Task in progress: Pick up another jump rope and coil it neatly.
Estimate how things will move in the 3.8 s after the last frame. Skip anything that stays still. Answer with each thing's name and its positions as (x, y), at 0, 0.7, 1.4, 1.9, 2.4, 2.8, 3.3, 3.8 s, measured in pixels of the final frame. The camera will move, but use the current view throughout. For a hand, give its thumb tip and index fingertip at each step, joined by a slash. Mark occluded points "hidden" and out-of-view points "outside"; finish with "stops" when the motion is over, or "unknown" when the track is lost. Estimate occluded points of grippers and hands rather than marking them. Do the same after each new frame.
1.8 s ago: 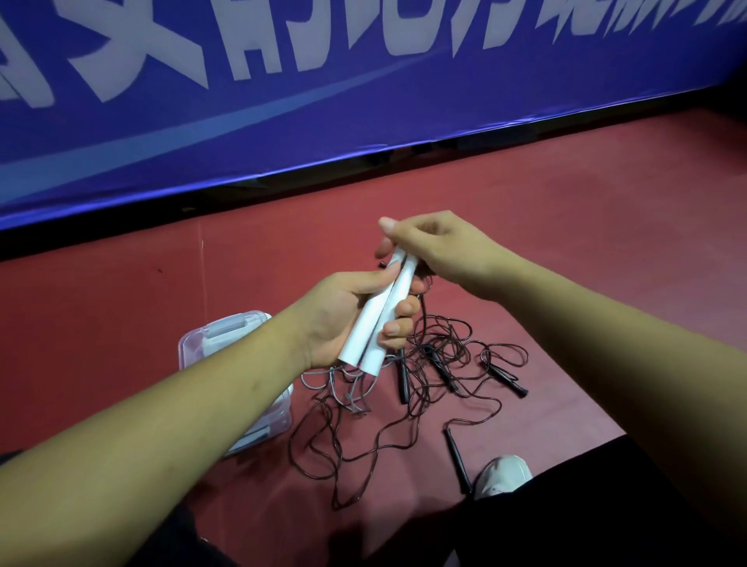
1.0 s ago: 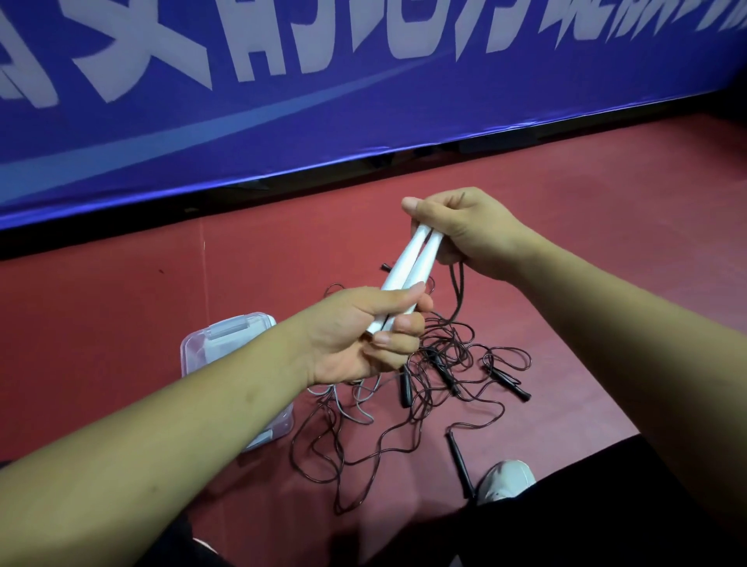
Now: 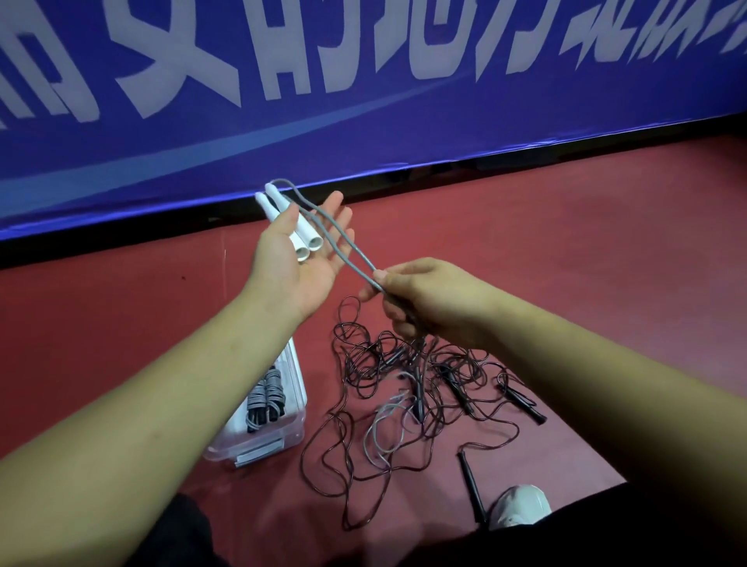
gray jump rope with white handles: (289, 223) (293, 215) (336, 243) (374, 272) (381, 299) (376, 317) (373, 237) (315, 225)
left hand: (299, 207)/(322, 200) (326, 209)/(328, 219) (347, 281)/(339, 275) (370, 309)/(375, 312) (397, 330)/(372, 326) (376, 347)/(366, 337) (379, 275)/(377, 264) (327, 252)/(316, 242)
right hand: (375, 273)/(365, 302) (341, 303)/(367, 332) (413, 264)/(419, 266) (433, 258)/(441, 265) (441, 273)/(455, 277) (453, 255)/(454, 260) (439, 246)/(453, 265) (395, 274)/(398, 299)

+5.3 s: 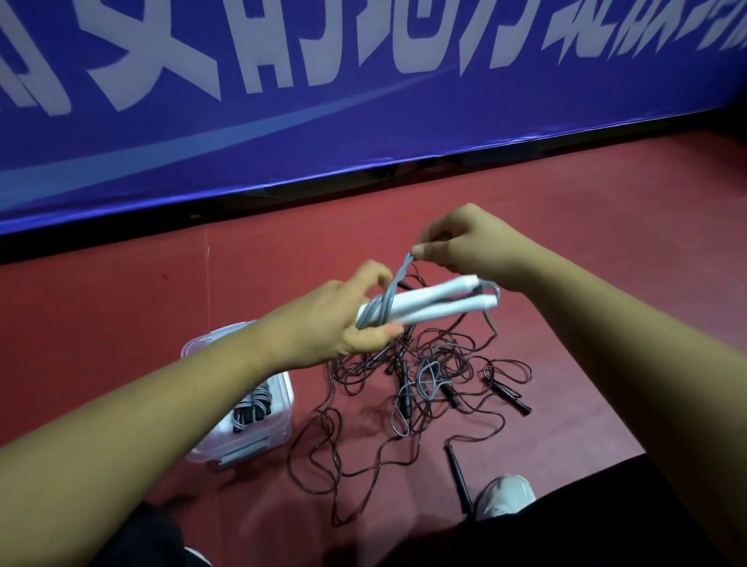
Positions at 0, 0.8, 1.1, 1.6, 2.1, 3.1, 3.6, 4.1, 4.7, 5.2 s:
gray jump rope with white handles: (403, 307) (343, 234) (357, 274) (384, 311) (398, 330) (301, 217) (324, 255) (363, 334) (327, 219) (316, 224)
left hand: (403, 329)/(398, 293) (351, 249)/(341, 259) (362, 283)/(363, 290) (405, 338)/(369, 336) (384, 353)/(392, 353) (305, 220)/(308, 224) (334, 266)/(332, 272) (365, 355)/(350, 341) (326, 225)/(334, 213) (320, 231)/(324, 231)
right hand: (414, 251)/(416, 256) (399, 261)/(401, 291) (387, 284)/(393, 295) (395, 278)/(392, 273) (403, 302)/(409, 311) (404, 261)/(399, 284) (418, 211)/(413, 229) (418, 211)/(423, 227) (412, 258)/(410, 272) (392, 245)/(385, 280)

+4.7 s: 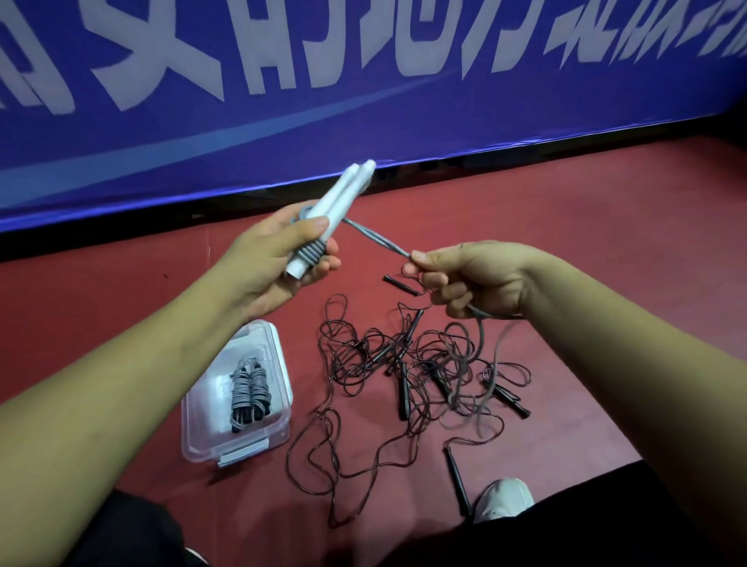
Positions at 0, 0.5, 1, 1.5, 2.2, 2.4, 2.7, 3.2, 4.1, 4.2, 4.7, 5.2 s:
gray jump rope with white handles: (328, 220) (317, 224) (347, 291) (385, 345) (342, 241) (342, 236) (327, 232) (343, 284) (382, 286) (369, 272) (348, 249) (364, 277)
left hand: (327, 226)/(336, 214) (321, 232)/(325, 232) (366, 321)/(345, 303) (384, 364)/(371, 351) (344, 238)/(352, 243) (344, 235)/(357, 225) (329, 234)/(334, 234) (350, 299)/(342, 286) (388, 285)/(407, 295) (370, 266)/(400, 285) (352, 241)/(361, 243) (381, 276)/(383, 272)
right hand: (413, 259)/(410, 273) (393, 247)/(385, 281) (388, 249)/(401, 278) (392, 258)/(419, 272) (394, 256)/(391, 286) (392, 259)/(390, 296) (396, 266)/(407, 286) (394, 274)/(404, 291) (411, 272)/(431, 297) (408, 272)/(426, 300) (413, 270)/(406, 298) (425, 254)/(424, 272)

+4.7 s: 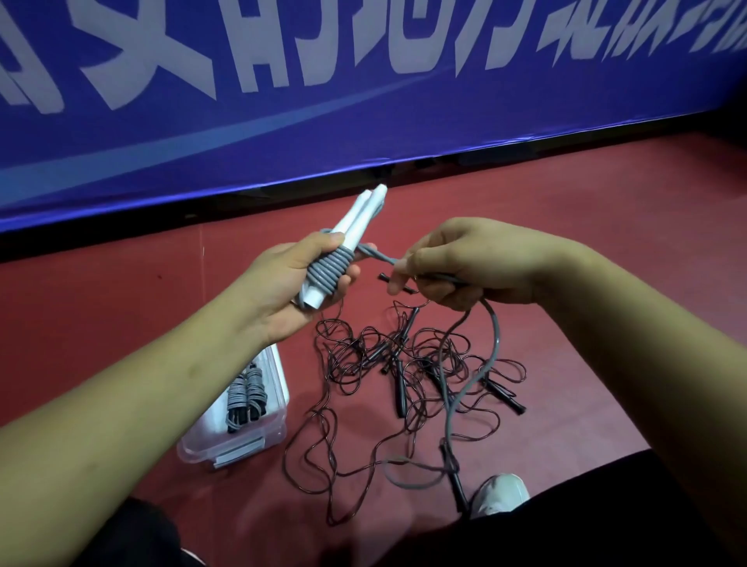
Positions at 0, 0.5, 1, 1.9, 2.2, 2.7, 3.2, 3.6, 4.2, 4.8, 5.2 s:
gray jump rope with white handles: (341, 248) (357, 276) (375, 325) (355, 244) (337, 236) (336, 235) (324, 258) (351, 290) (355, 288) (329, 257) (340, 273)
left hand: (345, 239)/(354, 241) (374, 274)/(376, 271) (393, 347)/(387, 328) (369, 244)/(386, 251) (343, 225)/(360, 233) (347, 223)/(367, 228) (347, 253)/(347, 254) (400, 307)/(374, 305) (379, 267)/(411, 302) (340, 225)/(359, 246) (358, 253)/(353, 263)
right hand: (406, 268)/(399, 296) (418, 252)/(417, 270) (388, 303)/(407, 298) (399, 242)/(398, 265) (401, 252)/(390, 272) (406, 264)/(395, 276) (411, 267)/(421, 287) (407, 249)/(421, 269) (415, 271)/(415, 285) (407, 254)/(409, 290) (407, 284)/(410, 296)

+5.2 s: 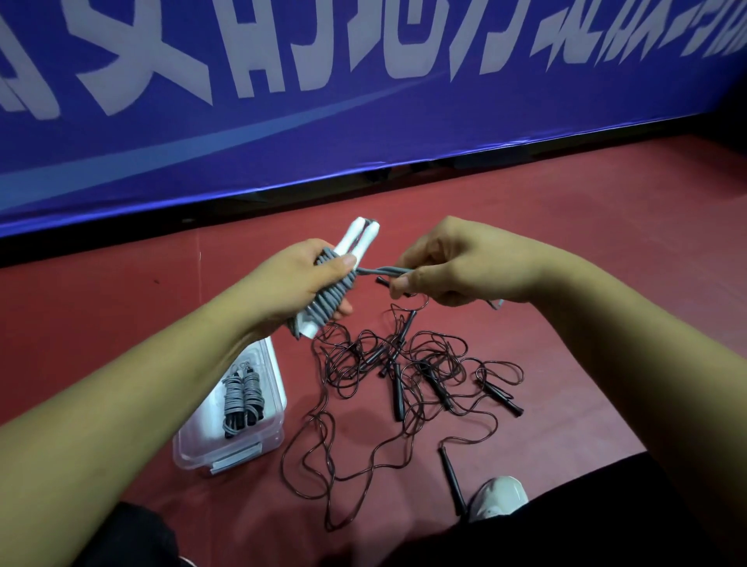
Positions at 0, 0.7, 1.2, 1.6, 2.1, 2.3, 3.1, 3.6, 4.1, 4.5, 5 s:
gray jump rope with white handles: (335, 277) (343, 293) (364, 304) (320, 246) (316, 251) (322, 271) (364, 319) (362, 292) (329, 266) (357, 278) (357, 314)
left hand: (353, 257)/(348, 267) (383, 308)/(337, 296) (383, 321)/(368, 301) (347, 224)/(347, 219) (341, 266)/(320, 246) (345, 285)/(323, 269) (386, 333)/(363, 327) (395, 292)/(402, 267) (351, 224)/(358, 233) (384, 293)/(371, 283) (385, 350)/(367, 303)
right hand: (401, 287)/(405, 299) (376, 282)/(389, 296) (400, 247)/(401, 244) (400, 257)/(387, 275) (372, 270)/(370, 289) (362, 304)/(378, 309) (387, 256)/(395, 264) (401, 270)/(404, 278) (392, 247)/(394, 262) (385, 277)/(395, 278) (372, 288)/(384, 292)

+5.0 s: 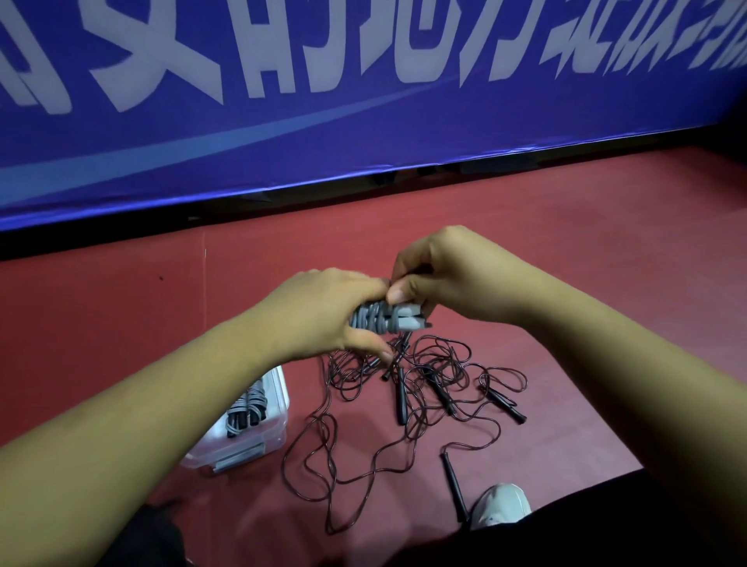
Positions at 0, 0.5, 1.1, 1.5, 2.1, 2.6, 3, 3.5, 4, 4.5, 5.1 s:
gray jump rope with white handles: (371, 318) (375, 285) (355, 270) (362, 283) (362, 292) (358, 299) (351, 295) (335, 293) (308, 283) (230, 290) (221, 368)
left hand: (398, 355)/(380, 307) (414, 298)/(388, 292) (365, 207)/(388, 221) (376, 221)/(400, 236) (392, 238)/(383, 253) (397, 252)/(385, 262) (385, 239)/(379, 263) (359, 230)/(369, 247) (324, 233)/(345, 257) (250, 283)/(258, 264) (220, 401)/(218, 354)
right hand: (387, 293)/(398, 297) (393, 253)/(412, 281) (419, 224)/(407, 215) (403, 220)/(411, 198) (400, 237)/(401, 229) (403, 231)/(385, 220) (414, 234)/(413, 238) (388, 270)/(399, 270) (356, 256)/(364, 271) (237, 261)/(247, 278) (215, 347)/(225, 354)

